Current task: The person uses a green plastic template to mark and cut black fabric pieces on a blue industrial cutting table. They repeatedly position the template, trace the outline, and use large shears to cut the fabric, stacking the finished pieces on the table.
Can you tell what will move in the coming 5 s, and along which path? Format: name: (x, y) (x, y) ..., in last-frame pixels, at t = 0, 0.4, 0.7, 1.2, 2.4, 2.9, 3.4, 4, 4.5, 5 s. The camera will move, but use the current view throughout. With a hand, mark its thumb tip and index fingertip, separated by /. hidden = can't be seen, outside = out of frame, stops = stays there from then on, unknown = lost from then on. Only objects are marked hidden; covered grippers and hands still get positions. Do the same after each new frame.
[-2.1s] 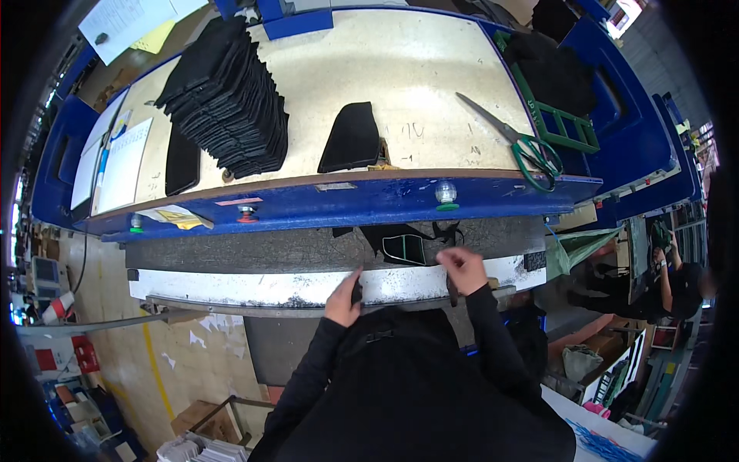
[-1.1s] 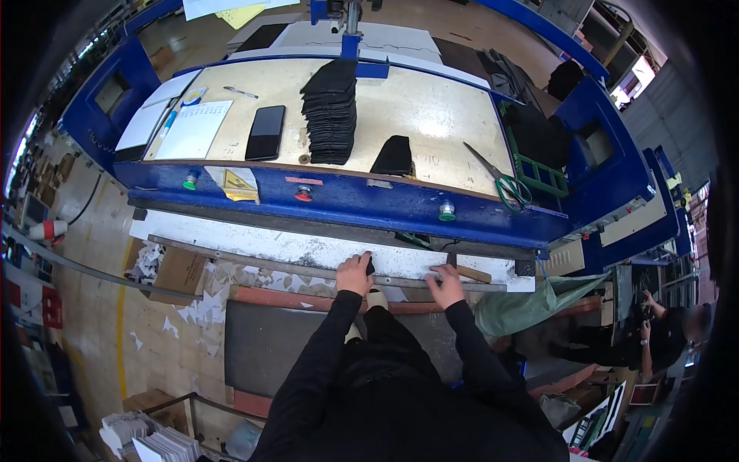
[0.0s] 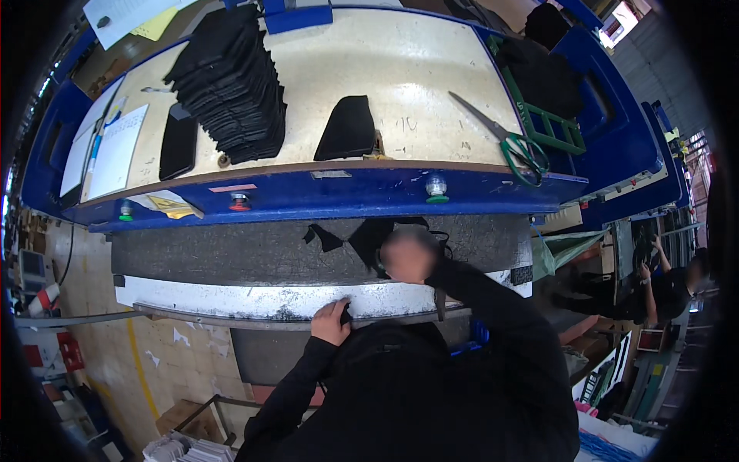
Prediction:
green cutting template: (441, 254) (453, 255) (473, 248) stops
small bunch of black fabric panels: (345, 315) (341, 305) (358, 294) (387, 318) (434, 259) (389, 250) (412, 264) (440, 260) (431, 267) (433, 269)
gray sliding cutting bed with white edge: (318, 268) (319, 246) stops
left hand: (344, 322)/(347, 301) (348, 307)/(347, 288) (349, 275)/(371, 266) (396, 335)/(408, 308) (424, 247)/(422, 246) (403, 236)/(416, 225) (424, 290)/(434, 269) (451, 275)/(452, 264) (443, 290)/(449, 272) (440, 286)/(444, 285)
right hand: (393, 272)/(396, 264) (451, 259)/(459, 256) (461, 259)/(468, 252) (396, 320)/(387, 302) (443, 266)/(449, 259) (411, 263)/(408, 259) (421, 269)/(429, 258) (453, 257)/(462, 250) (445, 263)/(451, 256) (448, 266)/(454, 264)

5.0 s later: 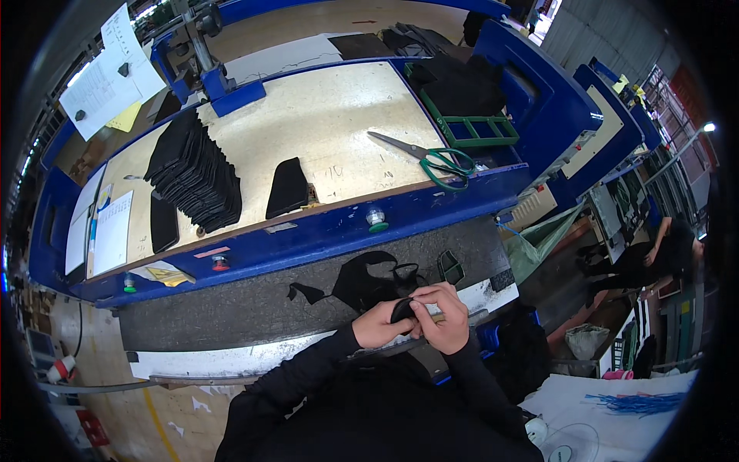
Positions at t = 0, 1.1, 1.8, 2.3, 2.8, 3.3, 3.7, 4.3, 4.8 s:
green-handled shears: (423, 155) (423, 155) (423, 155) (423, 155) (423, 155) (423, 155) (423, 155) (449, 163) (377, 352)
black fabric remnant with cutouts: (359, 280) (359, 280) (359, 280) (359, 280) (357, 269) (359, 270) (360, 270) (361, 262) (369, 257)
small bunch of black fabric panels: (404, 311) (291, 176) (290, 168) (282, 183) stops
small black fabric panel: (378, 303) (378, 303) (378, 303) (380, 295) (383, 294) (385, 294) (376, 297) (375, 286) (377, 283)
left hand: (415, 323)/(419, 321) (287, 181)/(273, 162) (301, 176)/(278, 161) (374, 301)/(370, 289) (390, 301)/(384, 287) (389, 306)/(384, 300) (381, 300)/(379, 294) (381, 293)/(378, 278) (381, 291)/(381, 282)
right hand: (415, 305)/(420, 302) (294, 156)/(293, 153) (320, 223)/(312, 216) (392, 299)/(396, 292) (394, 296)/(395, 295) (396, 294)/(398, 294) (446, 212)/(446, 208) (465, 198)/(473, 168) (374, 353)/(359, 356)

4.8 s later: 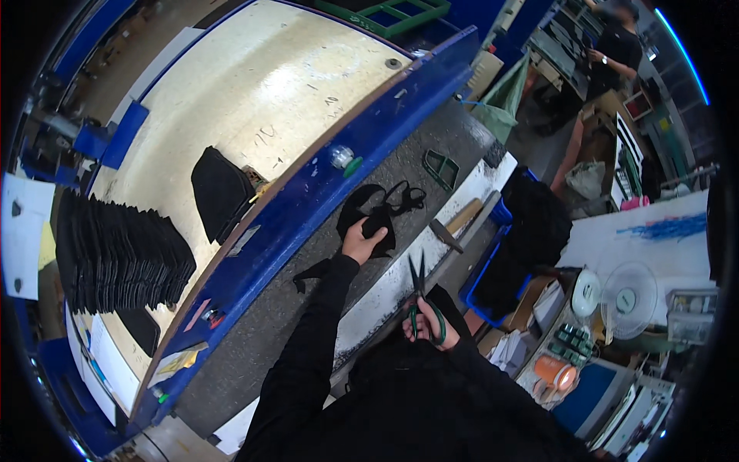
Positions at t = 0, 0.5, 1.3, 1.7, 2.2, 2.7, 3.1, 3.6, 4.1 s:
green-handled shears: (420, 296) (398, 285) (402, 285) (406, 278) (409, 279) stops
black fabric remnant with cutouts: (357, 206) (355, 207) (354, 213) (354, 215) (357, 218) stops
small black fabric panel: (378, 226) (377, 229) (377, 235) (384, 237) (387, 239) stops
left hand: (386, 232)/(381, 223) (386, 234)/(379, 229) (389, 252)/(382, 226) (397, 257)/(388, 229) (400, 255)/(393, 232) (400, 256)/(396, 237) (402, 258)/(399, 239) (398, 246)/(397, 242) (399, 247)/(398, 242)
right hand: (418, 299)/(405, 309) (401, 284)/(384, 297) (397, 287)/(392, 299) (401, 283)/(401, 298) (404, 282)/(399, 297) (406, 285)/(402, 300) stops

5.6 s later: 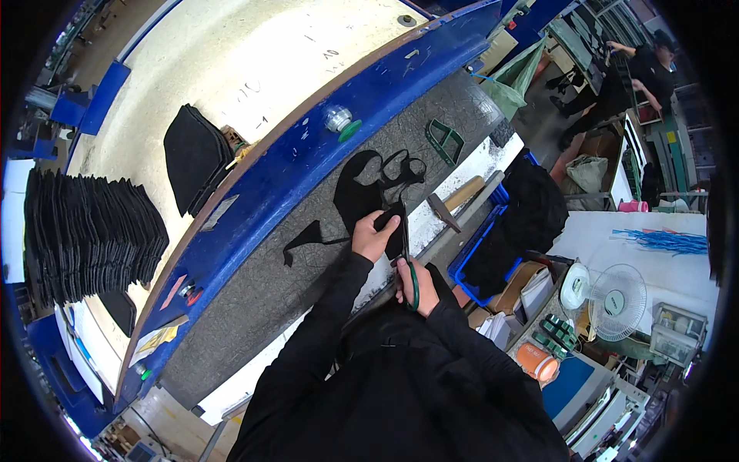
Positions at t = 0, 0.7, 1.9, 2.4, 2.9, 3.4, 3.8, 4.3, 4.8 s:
green-handled shears: (408, 256) (410, 258) (410, 257) (409, 259) (409, 259) (410, 256) (415, 253) (416, 197) (425, 187)
right hand: (400, 260)/(397, 270) (400, 263)/(400, 269) (401, 262)/(401, 268) (401, 263)/(403, 275) (402, 265)/(404, 274) (404, 258)/(404, 274) (409, 258)/(405, 273) (401, 217)/(406, 202) (412, 214)/(412, 198)

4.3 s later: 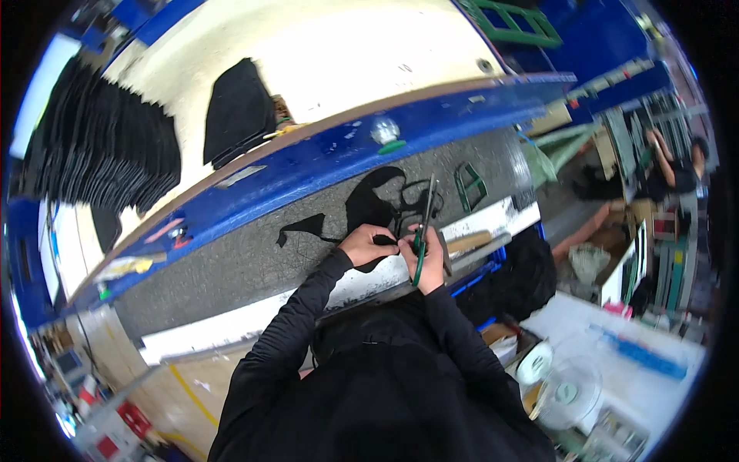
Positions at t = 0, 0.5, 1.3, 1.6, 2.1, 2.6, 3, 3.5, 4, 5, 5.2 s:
green cutting template: (469, 186) (469, 186) (469, 186) (469, 186) (469, 186) (469, 186) (469, 186) (469, 186) (469, 186) (364, 232) (365, 233)
green-handled shears: (424, 229) (435, 223) (441, 254) (442, 256) (444, 255) (447, 256) (447, 257) (500, 161) (426, 39) stops
small black fabric panel: (381, 243) (391, 249) (395, 235) (395, 236) (397, 235) (400, 234) (400, 234) (396, 264) (353, 247) (335, 269) (355, 257)
left hand: (396, 250)/(393, 246) (405, 253)/(401, 251) (413, 239)/(410, 239) (414, 243)/(411, 242) (414, 239)/(413, 241) (416, 239)/(414, 241) (416, 239)/(413, 242) (412, 259)/(410, 262) (363, 242)/(347, 239) (346, 256)/(338, 253) (366, 249)/(350, 238)
right hand: (402, 242)/(412, 229) (413, 244)/(419, 229) (448, 271)/(446, 265) (449, 272)/(449, 269) (451, 271)/(451, 270) (450, 270)/(453, 269) (450, 271)/(457, 272) (492, 196)/(506, 173) (503, 116)/(511, 115) (351, 220)/(363, 182) (367, 209)/(373, 186)

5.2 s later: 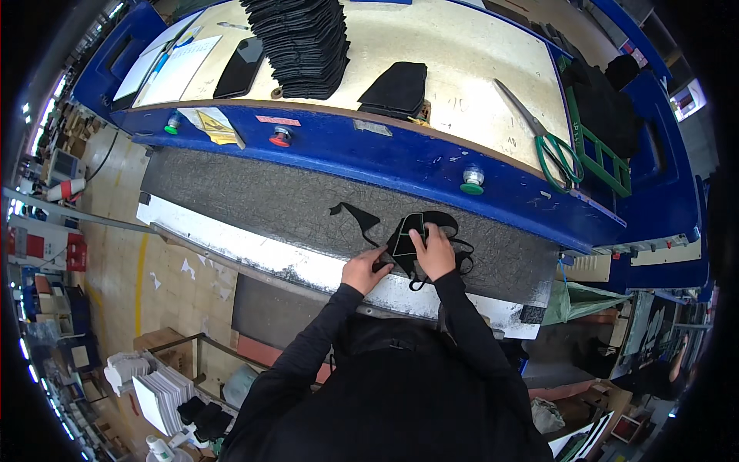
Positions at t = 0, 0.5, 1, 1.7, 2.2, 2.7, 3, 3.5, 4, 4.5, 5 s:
green cutting template: (406, 244) (414, 233) (403, 192) (403, 192) (403, 192) (403, 192) (403, 192) (403, 192) (427, 228) (465, 253) (465, 253)
black fabric remnant with cutouts: (430, 226) (430, 226) (430, 226) (430, 226) (430, 226) (430, 226) (430, 226) (430, 226) (430, 226) (418, 231) (448, 228)
small black fabric panel: (379, 264) (349, 271) (322, 278) (325, 244) (329, 227) (322, 221) (323, 223) (317, 250) (359, 244) (358, 252) (356, 260)
gray sliding cutting bed with white edge: (335, 233) (335, 233) (335, 233) (328, 208) (329, 197) (330, 192) (332, 189) (334, 217) (338, 231) stops
left hand: (391, 264)/(385, 248) (392, 258)/(390, 243) (325, 278)/(322, 271) (327, 245)/(326, 239) (330, 227)/(328, 223) (323, 217)/(316, 218) (323, 217)/(318, 216) (320, 248)/(311, 251) (366, 244)/(363, 240) (412, 234)/(410, 221) (355, 266)/(371, 232)
right hand: (414, 234)/(429, 222) (416, 249)/(423, 237) (451, 242)/(446, 239) (476, 200)/(465, 208) (480, 198)/(461, 218) (381, 263)/(392, 251) (383, 262)/(394, 251) (385, 265)/(394, 268) (422, 237)/(431, 247) (437, 254)/(446, 246) (409, 241)/(417, 235)

